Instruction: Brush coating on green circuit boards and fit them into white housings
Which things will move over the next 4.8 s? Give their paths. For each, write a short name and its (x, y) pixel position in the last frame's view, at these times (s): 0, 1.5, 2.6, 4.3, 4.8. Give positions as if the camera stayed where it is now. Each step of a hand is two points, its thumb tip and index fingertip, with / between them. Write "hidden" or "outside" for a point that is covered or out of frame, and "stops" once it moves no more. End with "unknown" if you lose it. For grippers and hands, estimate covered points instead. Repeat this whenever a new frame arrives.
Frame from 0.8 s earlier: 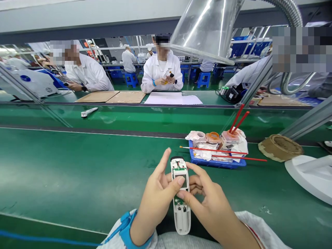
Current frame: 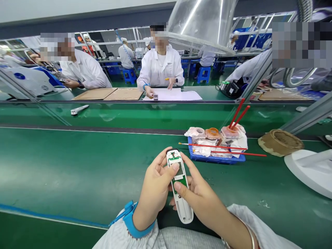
white plastic housing: (180, 187) (181, 181) (183, 174) (161, 121) (176, 113)
green circuit board with display: (177, 175) (179, 171) (180, 165) (163, 117) hidden
left hand: (178, 161)/(172, 148) (182, 163)/(174, 149) (183, 158)/(173, 142) (168, 107)/(168, 108) (182, 106)/(181, 105)
right hand: (176, 182)/(181, 154) (176, 179)/(181, 153) (179, 163)/(179, 144) (198, 189)/(187, 162) unknown

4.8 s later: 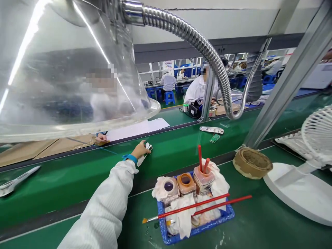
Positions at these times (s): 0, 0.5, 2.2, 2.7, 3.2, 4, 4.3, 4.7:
white plastic housing: (144, 154) (138, 156) hidden hidden hidden hidden hidden hidden
white plastic housing: (212, 130) (212, 130) (194, 135) (180, 144) (140, 163) hidden hidden hidden
green circuit board with display: (215, 138) (215, 138) (215, 138) (204, 149) (172, 161) hidden hidden hidden
left hand: (149, 143)/(148, 142) (133, 156)/(130, 159) (185, 137)/(185, 134) (187, 141)/(186, 139) (145, 148)/(146, 144) outside outside outside

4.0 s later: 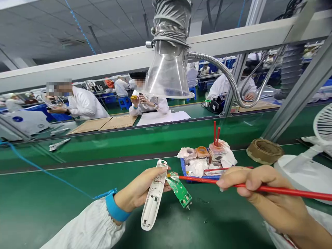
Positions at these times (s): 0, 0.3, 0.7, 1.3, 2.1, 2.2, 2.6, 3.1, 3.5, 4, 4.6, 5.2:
white plastic housing: (154, 196) (153, 200) (149, 203) (147, 200) (144, 180) (147, 175) (141, 166) (149, 165) (147, 159) (145, 162) (148, 163) (155, 163)
green circuit board with display: (179, 191) (178, 200) (173, 204) (169, 195) (156, 163) (145, 154) (89, 137) (158, 156) (153, 156) (160, 149) (163, 150) (165, 150)
red-handled brush: (254, 187) (253, 197) hidden hidden (212, 164) (207, 163) (193, 160) stops
left hand: (169, 167)/(171, 168) (171, 170)/(173, 171) (169, 174)/(171, 173) (167, 172)/(169, 173) (156, 154)/(161, 152) (158, 148)/(163, 148) (155, 141)/(160, 142) (159, 140)/(168, 143) (158, 141)/(166, 144) (164, 156)/(161, 134) (164, 153)/(168, 138) (166, 152)/(173, 147)
right hand: (239, 186)/(247, 194) (242, 190)/(245, 201) (312, 230)/(260, 223) (298, 215)/(273, 214) (214, 163)/(212, 161) (214, 163)/(212, 161) (213, 165)/(214, 163) (186, 154)/(180, 162) (177, 158)/(171, 163) (182, 154)/(173, 158) (184, 153)/(178, 161) (187, 151)/(180, 158)

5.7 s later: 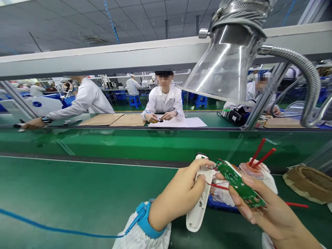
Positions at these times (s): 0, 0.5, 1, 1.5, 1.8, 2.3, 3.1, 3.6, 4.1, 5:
white plastic housing: (200, 194) (198, 183) (202, 188) (200, 187) (201, 187) (201, 185) (201, 186) (202, 188) (204, 186) (206, 182)
green circuit board with display: (240, 185) (236, 183) (237, 181) (215, 186) (210, 183) (212, 180) (211, 184) (212, 185) (217, 189) (219, 192)
left hand: (205, 177)/(214, 165) (200, 171)/(203, 153) (205, 172)/(205, 159) (195, 170)/(206, 156) (196, 171)/(206, 161) (196, 167)/(208, 159) (197, 169)/(212, 161) (200, 172)/(217, 173) (202, 173)/(220, 170) (203, 179)/(218, 166)
right hand: (237, 175)/(224, 181) (232, 173)/(228, 186) (234, 173)/(219, 177) (210, 190)/(204, 182) (206, 193)/(204, 184) (210, 186)/(203, 169) (208, 186)/(204, 171) (208, 189)/(216, 163) (215, 190)/(217, 163) (215, 194)/(224, 166)

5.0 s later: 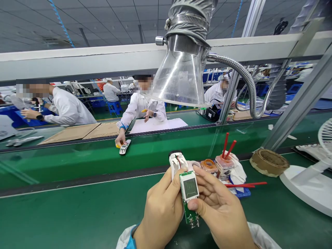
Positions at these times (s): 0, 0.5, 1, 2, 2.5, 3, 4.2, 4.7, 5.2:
white plastic housing: (179, 187) (187, 196) (194, 205) (195, 206) (194, 207) (188, 198) (185, 200) stops
green circuit board with display: (190, 195) (194, 192) (196, 188) (192, 190) (190, 193) (184, 185) stops
left hand: (177, 184)/(189, 168) (185, 194)/(201, 175) (192, 195)/(204, 175) (193, 181)/(180, 171) (190, 181)/(181, 161) (185, 176)/(177, 159) (183, 173)/(176, 159) (184, 176)/(177, 160) (186, 179)/(176, 159)
right hand: (187, 198)/(193, 168) (192, 196)/(196, 167) (198, 188)/(197, 164) (195, 190)/(192, 170) (191, 195)/(191, 176) (182, 194)/(181, 171) (176, 189)/(173, 180) (177, 192)/(174, 180) (178, 194)/(174, 182)

